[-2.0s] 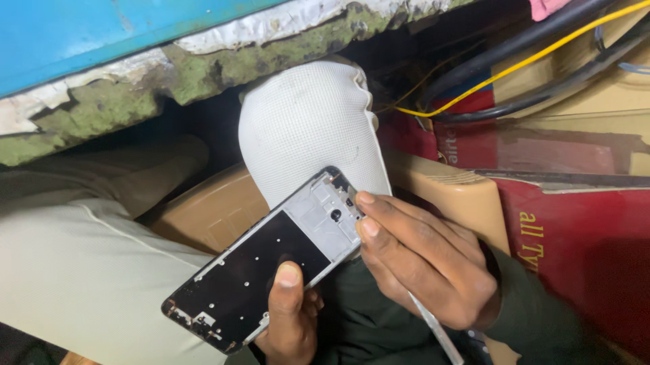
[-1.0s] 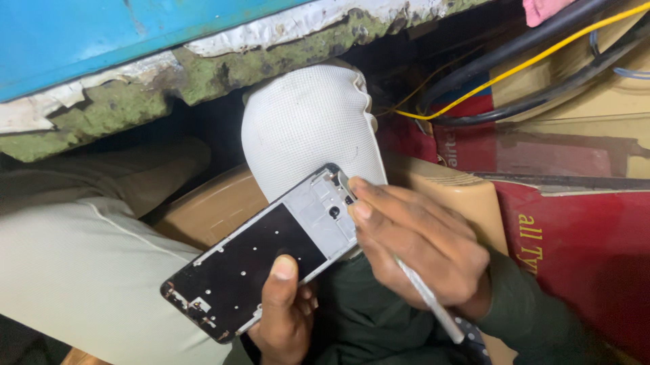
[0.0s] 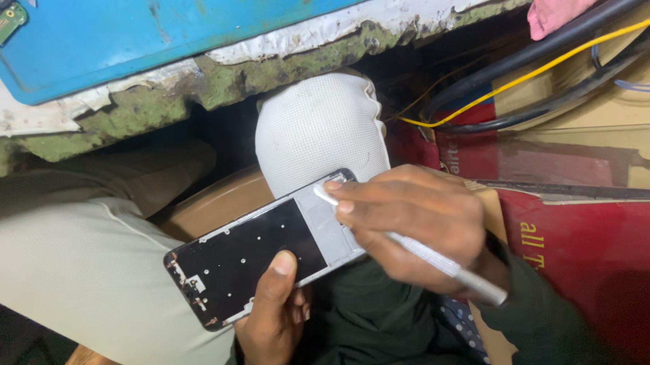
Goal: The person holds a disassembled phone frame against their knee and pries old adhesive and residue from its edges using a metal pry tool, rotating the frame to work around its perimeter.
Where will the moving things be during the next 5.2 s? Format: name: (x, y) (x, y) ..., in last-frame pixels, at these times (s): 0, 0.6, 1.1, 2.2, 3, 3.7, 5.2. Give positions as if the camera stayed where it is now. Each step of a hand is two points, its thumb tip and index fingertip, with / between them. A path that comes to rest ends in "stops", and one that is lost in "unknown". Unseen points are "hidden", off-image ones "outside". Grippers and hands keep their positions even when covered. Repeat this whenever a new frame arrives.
disassembled phone frame: (268, 249) (271, 250) (273, 236) (251, 195) (254, 198) (254, 197) (259, 193)
silver metal pry tool: (425, 253) (418, 264) (464, 261) (448, 265) (444, 245) (449, 252) (450, 254)
left hand: (280, 259)/(284, 247) (289, 258)/(296, 247) (282, 246)/(282, 239) (264, 212)/(256, 225) (265, 210)/(259, 222) (265, 210)/(260, 227) (272, 196)/(260, 228)
right hand: (356, 214)/(352, 198) (355, 214)/(361, 197) (380, 227)/(384, 202) (386, 226)/(383, 203) (371, 207)/(374, 195) (386, 222)/(391, 206) (376, 227)/(373, 202)

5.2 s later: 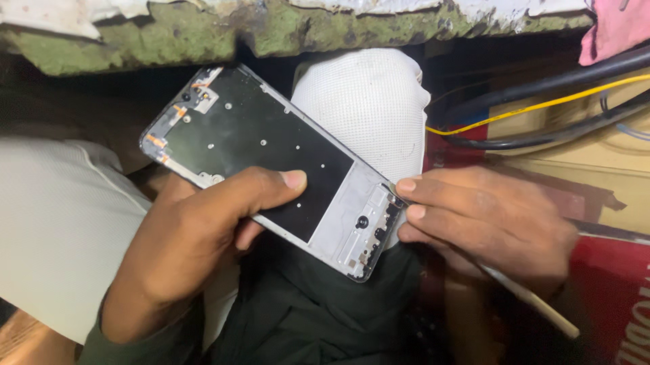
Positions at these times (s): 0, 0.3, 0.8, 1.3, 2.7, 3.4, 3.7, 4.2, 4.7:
disassembled phone frame: (274, 170) (276, 171) (298, 219) (355, 81) (342, 51) (346, 51) (355, 47) (354, 52) (351, 56)
silver metal pry tool: (487, 270) (500, 250) (524, 256) (585, 173) (551, 236) (562, 213) (568, 225) (561, 235) (545, 263)
left hand: (289, 176)/(268, 211) (266, 141)/(277, 175) (315, 198)/(318, 225) (361, 96)/(316, 97) (355, 66)/(317, 123) (351, 70)/(321, 119) (354, 71)/(327, 121) (353, 70)/(328, 120) (356, 77)/(329, 129)
right hand: (400, 229)/(409, 201) (412, 217)/(414, 193) (415, 241)/(427, 223) (441, 166)/(486, 152) (412, 187)/(451, 178) (421, 179)/(473, 168) (423, 192)/(471, 181) (415, 184)/(461, 181) (407, 199)/(447, 194)

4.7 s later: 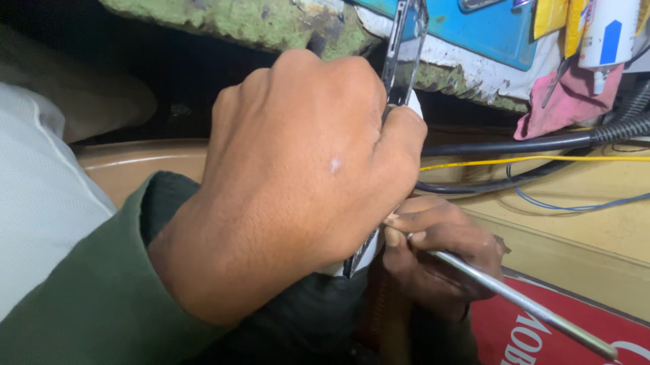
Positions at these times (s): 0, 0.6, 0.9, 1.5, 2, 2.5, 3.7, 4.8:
disassembled phone frame: (396, 97) (394, 105) (391, 104) (388, 106) (384, 108) (386, 105) (392, 95) (385, 107)
silver metal pry tool: (502, 290) (501, 281) (516, 260) (506, 257) (496, 278) (503, 267) (502, 262) (513, 234)
left hand: (401, 116)/(352, 153) (409, 128)/(356, 153) (407, 124)/(353, 153) (402, 118)/(334, 162) (400, 118)/(331, 165) (399, 116)/(332, 166) (407, 104)/(336, 145) (407, 122)/(357, 147)
right hand: (389, 226)/(429, 227) (393, 220)/(434, 220) (401, 199)/(443, 203) (398, 204)/(438, 204) (394, 221)/(435, 222) (400, 217)/(439, 216) (400, 191)/(445, 198) (409, 178)/(447, 182)

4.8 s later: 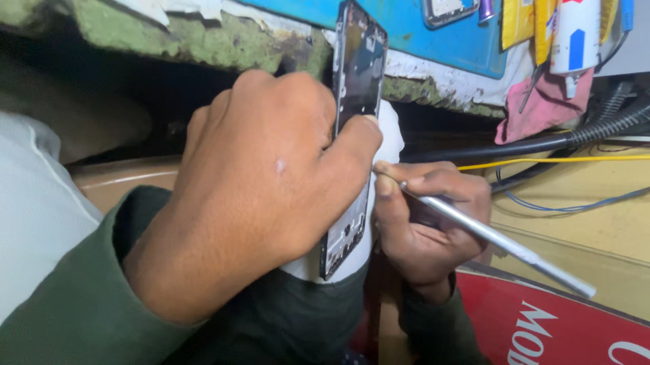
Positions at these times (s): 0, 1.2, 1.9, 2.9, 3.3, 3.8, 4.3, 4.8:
disassembled phone frame: (351, 116) (354, 117) (356, 122) (352, 136) (349, 137) (344, 151) (341, 155) (345, 134)
silver metal pry tool: (485, 232) (487, 242) (481, 272) (490, 235) (487, 280) (487, 239) (475, 250) (482, 254)
left hand: (371, 129)/(329, 155) (369, 133)/(321, 161) (366, 153)/(339, 165) (365, 150)/(312, 180) (363, 164)/(347, 165) (365, 132)/(303, 179) (353, 138)/(307, 186) (361, 151)/(340, 156)
right hand: (387, 182)/(422, 185) (385, 184)/(420, 188) (377, 201)/(414, 201) (382, 183)/(416, 180) (378, 242)/(409, 238) (389, 218)/(422, 208) (375, 220)/(412, 213) (386, 220)/(419, 216)

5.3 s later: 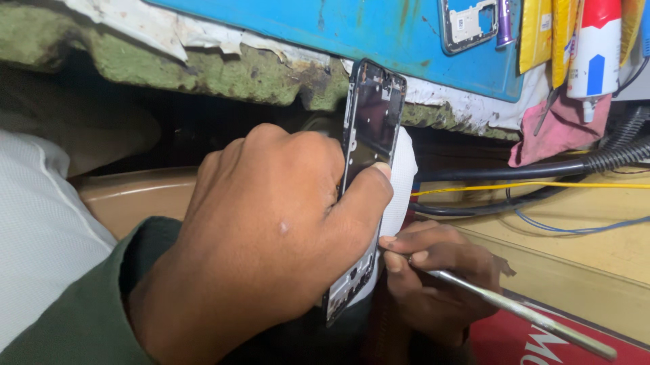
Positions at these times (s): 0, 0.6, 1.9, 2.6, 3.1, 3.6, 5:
disassembled phone frame: (362, 168) (366, 172) (365, 181) (363, 180) (364, 178) (369, 177) (351, 239)
silver metal pry tool: (498, 299) (510, 285) (507, 285) (518, 249) (520, 246) (526, 239) (500, 294)
left hand: (371, 179)/(307, 225) (379, 186)/(327, 222) (385, 189)/(330, 222) (381, 183)/(322, 226) (381, 185)/(322, 226) (382, 187)/(331, 219) (355, 261)/(326, 286)
right hand: (392, 251)/(428, 251) (397, 219)/(435, 224) (396, 210)/(433, 210) (407, 202)/(442, 201) (408, 196)/(440, 197) (407, 189)/(443, 188) (398, 230)/(434, 232)

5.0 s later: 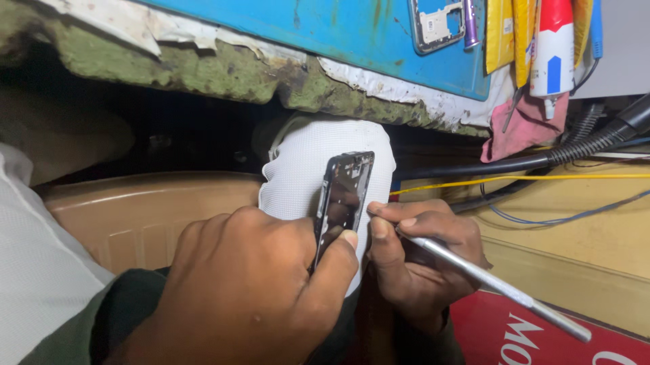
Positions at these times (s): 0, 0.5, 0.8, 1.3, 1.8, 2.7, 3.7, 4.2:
disassembled phone frame: (335, 231) (341, 228) (343, 230) (341, 229) (338, 230) (331, 239) (166, 259) (190, 265)
silver metal pry tool: (479, 275) (478, 273) (478, 264) (472, 278) (484, 244) (485, 226) (345, 302) (327, 329)
left hand: (340, 251)/(312, 280) (348, 249)/(318, 277) (350, 250)/(316, 279) (347, 250)/(319, 275) (348, 249)/(313, 280) (342, 246)/(309, 280) (210, 276)/(217, 261) (218, 278)/(201, 298)
right hand: (381, 221)/(416, 220) (378, 216)/(415, 217) (383, 205)/(417, 209) (379, 214)/(413, 217) (384, 187)/(418, 186) (385, 172)/(418, 173) (340, 268)/(337, 258) (318, 321)/(308, 302)

